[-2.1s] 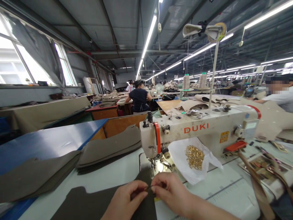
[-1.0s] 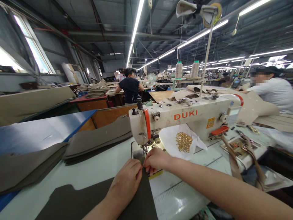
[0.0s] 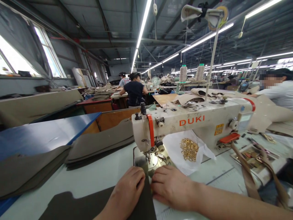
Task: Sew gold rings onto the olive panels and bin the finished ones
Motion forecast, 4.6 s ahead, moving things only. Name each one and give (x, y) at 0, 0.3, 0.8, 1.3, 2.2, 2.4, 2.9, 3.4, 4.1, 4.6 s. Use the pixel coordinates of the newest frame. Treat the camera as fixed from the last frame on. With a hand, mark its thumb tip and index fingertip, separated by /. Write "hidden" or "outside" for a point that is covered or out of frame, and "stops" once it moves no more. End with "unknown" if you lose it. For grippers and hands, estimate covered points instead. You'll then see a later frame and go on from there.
olive fabric panel: (101, 205) (101, 201) (103, 197) (103, 198) (102, 200) (102, 202) (103, 199) (110, 181) (112, 177) (110, 182)
left hand: (142, 177)/(146, 182) (141, 177)/(146, 184) (141, 176)/(146, 181) (142, 174)/(147, 180) (142, 175)/(146, 181) (142, 177)/(146, 181) (141, 174)/(148, 178) (144, 163)/(150, 168) (144, 160)/(151, 163) (144, 163)/(150, 162)
right hand: (152, 198)/(155, 192) (148, 196)/(149, 196) (148, 196)/(148, 197) (148, 196)/(148, 196) (148, 196)/(148, 196) (149, 192)/(148, 188) (150, 187)/(150, 186) (151, 175)/(152, 175) (152, 173)/(153, 172) (150, 177)/(151, 176)

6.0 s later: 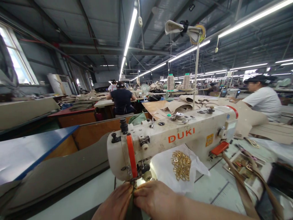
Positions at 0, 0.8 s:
olive fabric panel: (89, 215) outside
left hand: (122, 202)/(136, 191) outside
right hand: (136, 211)/(139, 209) outside

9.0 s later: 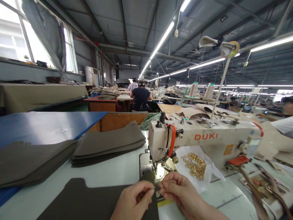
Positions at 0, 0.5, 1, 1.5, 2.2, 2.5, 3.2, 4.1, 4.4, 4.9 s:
gold ring: (161, 186) (154, 186) (153, 188) (151, 191) (150, 196) (150, 200) (151, 197) (152, 189) stops
small olive fabric strip: (156, 188) (152, 187) (152, 189) (150, 189) (149, 197) (151, 198) (150, 197) (152, 188) stops
left hand: (153, 191)/(156, 196) (150, 193)/(150, 196) (150, 193)/(151, 202) (152, 185)/(148, 190) (151, 200)/(148, 197) (145, 206)/(145, 202) (146, 201)/(147, 201) (151, 193)/(150, 198) (150, 194)/(151, 196) (152, 194)/(153, 200)
right hand: (163, 185)/(163, 183) (155, 189)/(154, 189) (156, 192)/(153, 193) (150, 192)/(153, 191) (151, 198)/(152, 194) (150, 213)/(154, 198) (154, 201)/(155, 202) (154, 194)/(155, 191) (152, 192)/(154, 191) (153, 193)/(153, 194)

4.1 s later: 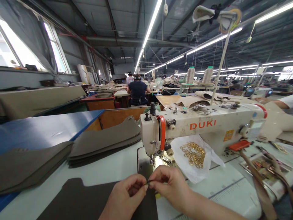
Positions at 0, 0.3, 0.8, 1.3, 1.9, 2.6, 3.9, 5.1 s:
olive fabric panel: (98, 200) (98, 200) (98, 200) (98, 204) (98, 209) (103, 206) (104, 202) (110, 191)
small olive fabric strip: (149, 182) (149, 182) (149, 183) (156, 184) hidden hidden hidden hidden
left hand: (147, 187)/(147, 192) (147, 188)/(147, 190) (148, 188)/(150, 193) (142, 187)/(145, 176) (147, 182)/(151, 186) (148, 180)/(152, 186) (150, 179)/(153, 185) (150, 169)/(156, 172)
right hand: (151, 187)/(152, 185) (148, 186)/(150, 184) (149, 187)/(149, 188) (160, 186)/(157, 188) (153, 180)/(154, 182) (164, 197)/(160, 198) (154, 205)/(157, 206) (157, 184)/(158, 183)

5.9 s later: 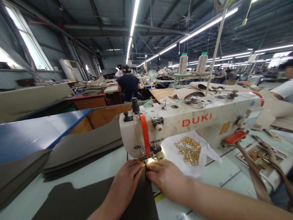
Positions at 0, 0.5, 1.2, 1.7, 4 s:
olive fabric panel: (96, 199) (93, 207) (97, 194) (95, 198) outside
left hand: (141, 166)/(146, 168) (139, 171)/(146, 167) (138, 171)/(145, 165) (138, 170)/(145, 165) (4, 198)/outside
right hand: (148, 181)/(150, 181) (148, 185)/(149, 184) (147, 183)/(150, 182) (148, 183)/(149, 182) (147, 197)/(140, 206)

